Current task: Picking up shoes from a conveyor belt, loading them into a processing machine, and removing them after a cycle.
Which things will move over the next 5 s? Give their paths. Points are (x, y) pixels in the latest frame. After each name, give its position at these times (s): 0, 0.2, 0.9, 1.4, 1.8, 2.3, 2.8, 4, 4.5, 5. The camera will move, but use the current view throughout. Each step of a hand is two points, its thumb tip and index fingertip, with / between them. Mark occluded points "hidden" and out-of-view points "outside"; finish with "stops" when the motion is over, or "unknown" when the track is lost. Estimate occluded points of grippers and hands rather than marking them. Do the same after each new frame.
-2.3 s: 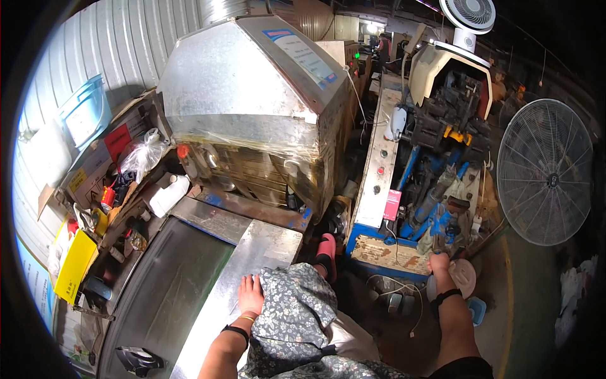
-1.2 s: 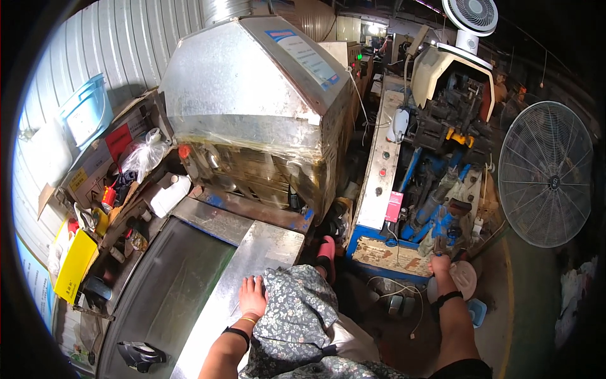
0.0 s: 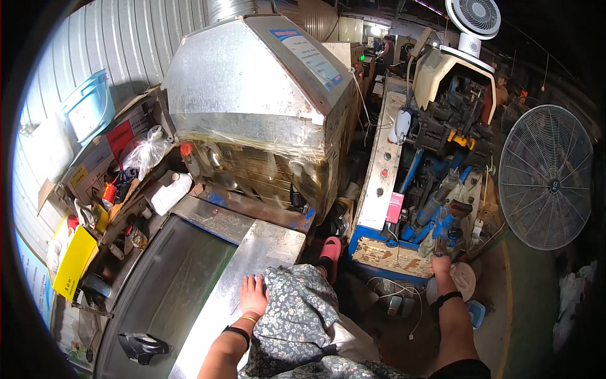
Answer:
black shoe with white insole: (142, 348) (142, 348) (142, 348) (142, 348) (142, 348) (142, 348) (142, 348) (142, 348) (142, 348) (112, 328)
right hand: (432, 255)/(432, 261) (433, 256)/(433, 261) (433, 256)/(432, 262) (433, 256)/(433, 261) (431, 255)/(432, 261) (436, 256)/(434, 261) (435, 257)/(434, 264) (439, 256)/(438, 262) (371, 235)/(371, 231) (340, 262)/(339, 256)

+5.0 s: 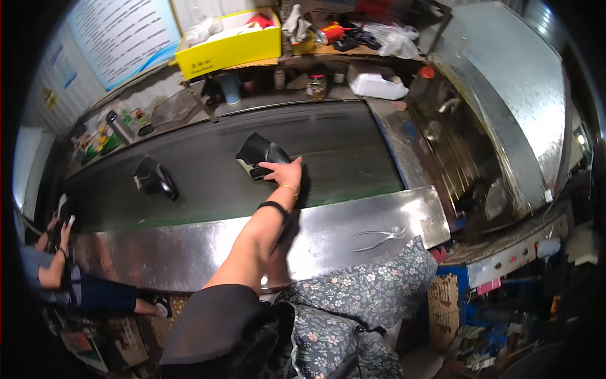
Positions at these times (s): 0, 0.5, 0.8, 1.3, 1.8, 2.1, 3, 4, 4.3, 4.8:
black shoe with white insole: (264, 157) (395, 225) (453, 340) (433, 342) (418, 322) (417, 324) (401, 317) (399, 315) (404, 325) (401, 321)
left hand: (297, 161)/(259, 166) (338, 242)/(349, 195) (414, 289)/(423, 264) (417, 320)/(438, 296) (420, 303)/(428, 281) (421, 300)/(430, 278) (379, 302)/(390, 281) (417, 301)/(428, 284) (414, 331)/(441, 294) (384, 249)/(390, 232)
right hand: (438, 280)/(441, 275) (448, 299)/(461, 285) (411, 316)/(438, 299) (397, 327)/(417, 314) (413, 314)/(403, 309) (415, 308)/(413, 304) (383, 314)/(411, 308) (433, 302)/(429, 286) (431, 316)/(437, 297) (446, 334)/(437, 314)

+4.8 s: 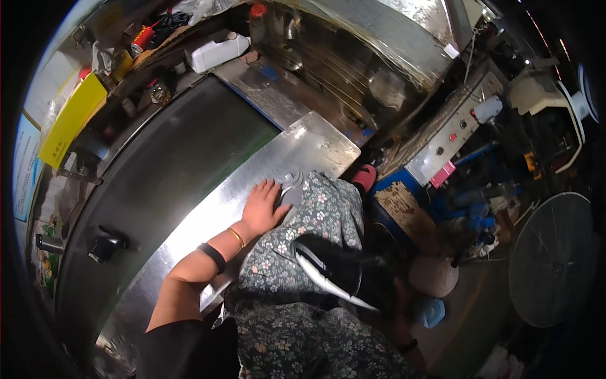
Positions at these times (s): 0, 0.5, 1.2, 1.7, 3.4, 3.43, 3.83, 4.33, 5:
black shoe with white insole: (341, 273) (347, 108) stops
black shoe with white insole: (106, 244) (106, 244) (106, 244) (119, 229) (330, 273) (332, 272) (339, 280) (312, 265) (311, 273)
left hand: (286, 206)/(282, 185) (285, 212)/(284, 193) (219, 210)/(212, 191) (137, 234)/(131, 232) (334, 246)/(332, 213) (335, 245)/(332, 211) (333, 242)/(339, 211) (300, 242)/(289, 224) (300, 202)/(322, 199)
right hand: (406, 258)/(384, 240) (347, 115)/(361, 111) (317, 261)/(313, 240) (314, 258)/(311, 238) (341, 257)/(348, 247) (341, 254)/(349, 245) (341, 278)/(356, 250) (313, 262)/(339, 237) (314, 282)/(340, 250)

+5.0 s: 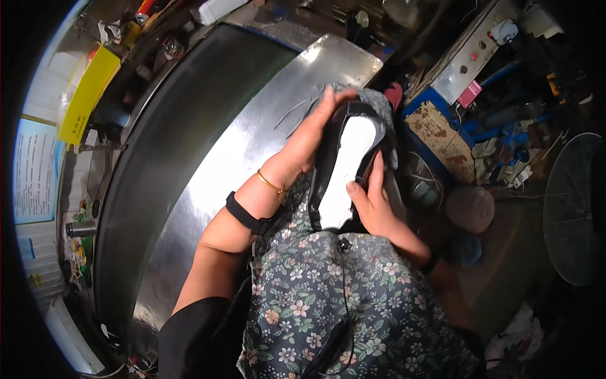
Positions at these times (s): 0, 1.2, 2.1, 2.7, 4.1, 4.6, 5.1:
black shoe with white insole: (359, 29) (359, 29) (359, 29) (351, 16) hidden hidden hidden
black shoe with white insole: (346, 168) (335, 162) (316, 8) (316, 12) hidden hidden hidden
left hand: (324, 90)/(347, 91) (318, 95)/(325, 108) (317, 15)/(309, 4) (345, 32)/(337, 24) (338, 299)/(348, 320) (336, 247)/(356, 246) (336, 246)/(351, 222)
right hand: (350, 184)/(374, 150) (324, 191)/(327, 134) (341, 156)/(333, 154) (344, 156)/(335, 153) (345, 142)/(339, 137) (368, 184)/(363, 182) (368, 241)/(379, 237)

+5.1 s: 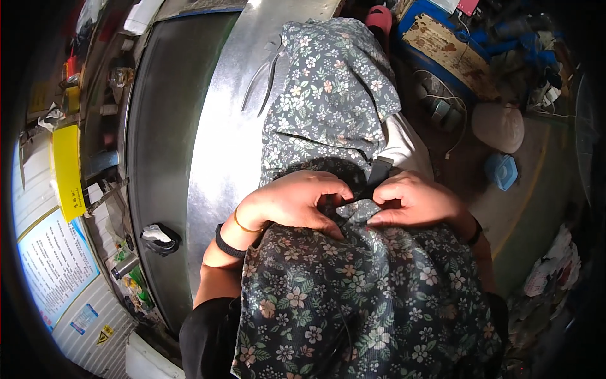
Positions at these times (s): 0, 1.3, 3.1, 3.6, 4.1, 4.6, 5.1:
left hand: (337, 233)/(351, 199) (340, 210)/(344, 201) (362, 212)/(369, 204) (364, 210)/(370, 208) (362, 208)/(371, 200) (369, 217)/(382, 208) (362, 216)/(374, 210)
right hand: (374, 221)/(389, 209) (407, 173)/(406, 170) (394, 201)/(397, 195) (377, 211)/(382, 202) (456, 185)/(463, 175) (401, 220)/(403, 209) (417, 244)/(420, 236)

